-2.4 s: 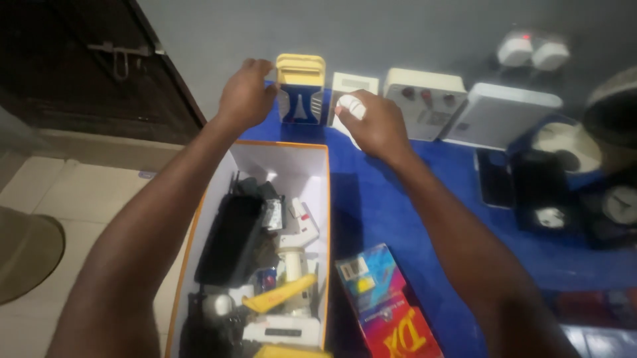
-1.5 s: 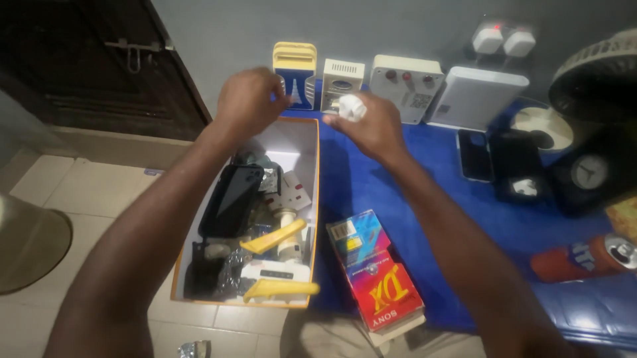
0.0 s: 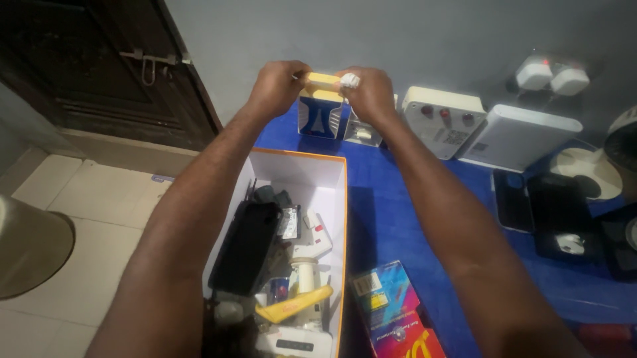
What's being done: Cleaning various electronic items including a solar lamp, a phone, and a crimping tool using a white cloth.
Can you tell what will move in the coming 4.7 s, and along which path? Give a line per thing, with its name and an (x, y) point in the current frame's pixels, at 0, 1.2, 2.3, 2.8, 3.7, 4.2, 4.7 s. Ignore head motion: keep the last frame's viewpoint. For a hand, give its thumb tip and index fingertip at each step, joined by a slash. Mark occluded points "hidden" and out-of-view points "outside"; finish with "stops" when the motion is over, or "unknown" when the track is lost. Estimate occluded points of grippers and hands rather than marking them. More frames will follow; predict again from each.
white cloth: (349, 81) (410, 288) outside outside outside outside outside
yellow and blue solar lamp: (321, 105) (315, 120) stops
black phone case: (250, 245) (250, 245) (243, 262) (235, 269) outside outside outside
left hand: (307, 78)/(309, 72) (280, 352)/(279, 332) (241, 315)/(238, 294) (204, 332)/(202, 314) outside outside outside
right hand: (337, 86)/(338, 76) (371, 294)/(375, 265) outside/(344, 351) outside/(389, 348) outside outside outside

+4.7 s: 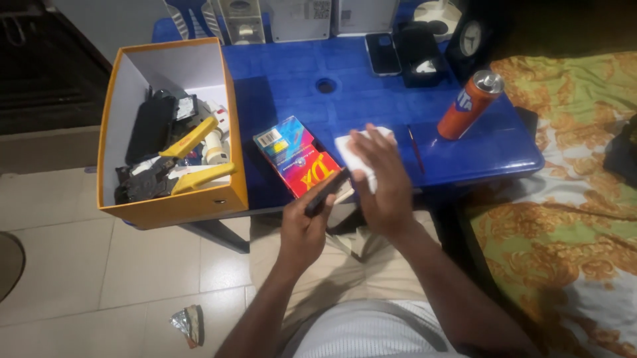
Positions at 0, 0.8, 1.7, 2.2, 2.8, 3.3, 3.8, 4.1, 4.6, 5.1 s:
white cloth: (360, 154) (389, 159) (352, 183) (349, 172) (363, 177) (325, 196) (340, 181) (333, 207) (360, 166) (351, 191)
black phone case: (331, 188) (350, 170) (324, 163) (314, 152) (322, 155) (333, 157) (341, 161) (328, 167) (340, 205) (345, 180)
left hand: (334, 200)/(336, 183) (339, 184)/(340, 167) (322, 161)/(324, 152) (312, 152)/(312, 140) (322, 157)/(298, 136) (302, 160)/(345, 141) (314, 169)/(346, 162) (297, 160)/(344, 145) (323, 179)/(344, 170) (316, 180)/(347, 177)
right hand: (347, 179)/(345, 150) (391, 145)/(380, 139) (347, 186)/(354, 158) (342, 176)/(347, 145) (354, 182)/(363, 162) (328, 210)/(320, 181) (339, 203)/(332, 173) (327, 239)/(319, 206) (352, 195)/(344, 161) (349, 223)/(331, 203)

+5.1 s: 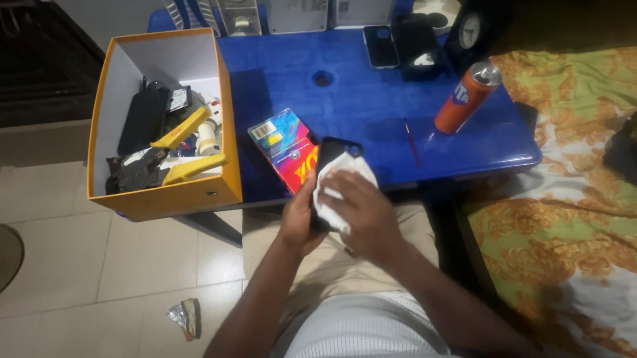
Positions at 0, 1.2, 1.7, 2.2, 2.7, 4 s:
white cloth: (340, 185) (337, 198) (340, 166) (335, 192) (345, 164) (334, 194)
black phone case: (335, 174) (329, 171) (324, 178) (316, 170) (330, 184) (320, 165)
left hand: (307, 174)/(337, 171) (323, 181)/(326, 157) (321, 185)/(321, 163) (306, 177)/(312, 150) (324, 186)/(327, 163) (300, 165)/(326, 151)
right hand: (340, 217)/(320, 197) (336, 204)/(336, 187) (337, 175)/(338, 149) (330, 196)/(329, 182) (341, 161)/(346, 146) (332, 198)/(333, 182)

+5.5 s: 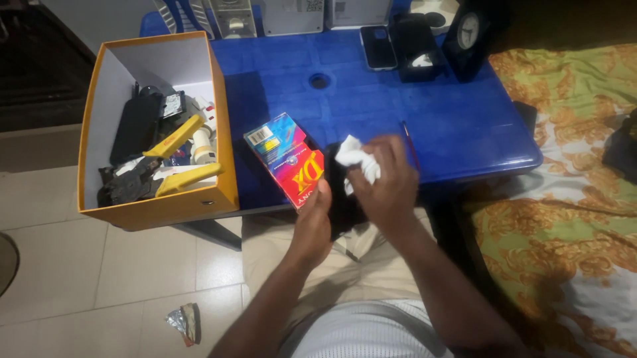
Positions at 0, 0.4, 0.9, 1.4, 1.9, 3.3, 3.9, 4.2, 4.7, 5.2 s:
white cloth: (356, 161) (331, 179) (328, 226) (341, 220) (391, 182) (366, 57) (364, 58) (367, 54) (361, 130) (314, 196)
black phone case: (339, 191) (335, 188) (318, 170) (321, 174) (325, 149) (342, 50) stops
left hand: (317, 181)/(340, 171) (300, 179)/(337, 172) (278, 162)/(328, 145) (300, 167)/(328, 147) (316, 150)/(319, 134) (335, 63)/(328, 57) (333, 62)/(330, 55) (339, 53)/(330, 47) (348, 126)/(339, 112) (292, 190)/(277, 187)
right hand: (351, 169)/(362, 155) (328, 189)/(328, 159) (322, 235)/(313, 214) (345, 227)/(334, 212) (366, 181)/(376, 186) (358, 66)/(370, 61) (357, 67)/(367, 63) (355, 62)/(367, 54) (360, 112)/(354, 106) (316, 172)/(310, 165)

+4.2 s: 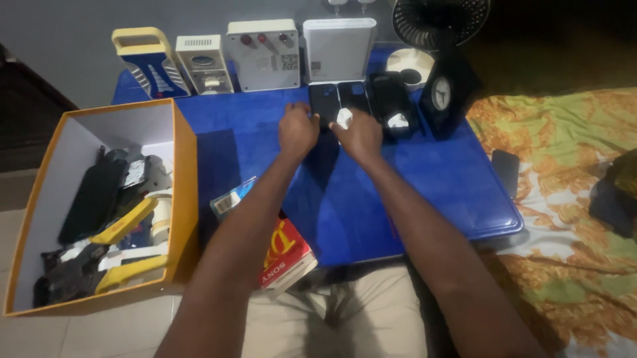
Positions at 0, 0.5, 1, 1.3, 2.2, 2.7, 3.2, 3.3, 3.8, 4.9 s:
white cloth: (344, 118) (330, 220) (274, 306) (257, 282) (110, 156) (114, 174) (106, 170) (104, 168) (143, 114) (337, 311)
black smartphone: (96, 199) (96, 199) (96, 199) (96, 199) (96, 199) (96, 199) (82, 196) (81, 194) (99, 149) (308, 306)
left hand: (317, 116)/(307, 109) (315, 217)/(307, 199) (246, 306)/(231, 299) (191, 318)/(187, 299) (11, 247)/(7, 254) outside/(5, 246) outside/(10, 250) outside/(8, 251) (42, 260)/(21, 246) (271, 298)/(315, 283)
right hand: (332, 126)/(345, 118) (328, 203)/(323, 193) (277, 278)/(273, 262) (254, 256)/(252, 245) (88, 168)/(100, 159) (107, 202)/(126, 178) (87, 189)/(102, 179) (86, 184)/(101, 179) (116, 142)/(133, 132) (337, 306)/(334, 290)

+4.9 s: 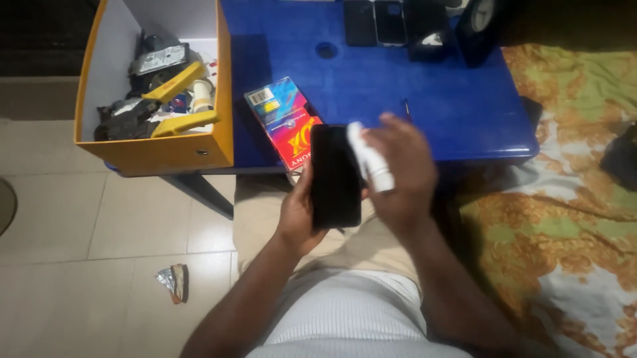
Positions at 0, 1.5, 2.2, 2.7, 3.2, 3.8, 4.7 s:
white cloth: (369, 158) (306, 179) (318, 168) (318, 157) (333, 131) (323, 139) (330, 136)
black smartphone: (335, 176) (301, 152) (305, 155) (297, 154) (309, 170) (307, 182) (302, 161)
left hand: (304, 164)/(344, 159) (271, 151)/(302, 149) (281, 156)/(290, 149) (279, 152)/(297, 146) (291, 161)/(313, 155) (286, 160)/(311, 154) (272, 151)/(304, 142)
right hand: (369, 157)/(370, 136) (278, 240)/(287, 169) (278, 228)/(297, 153) (283, 212)/(304, 147) (311, 159)/(309, 122) (302, 177)/(294, 138) (307, 169)/(313, 131)

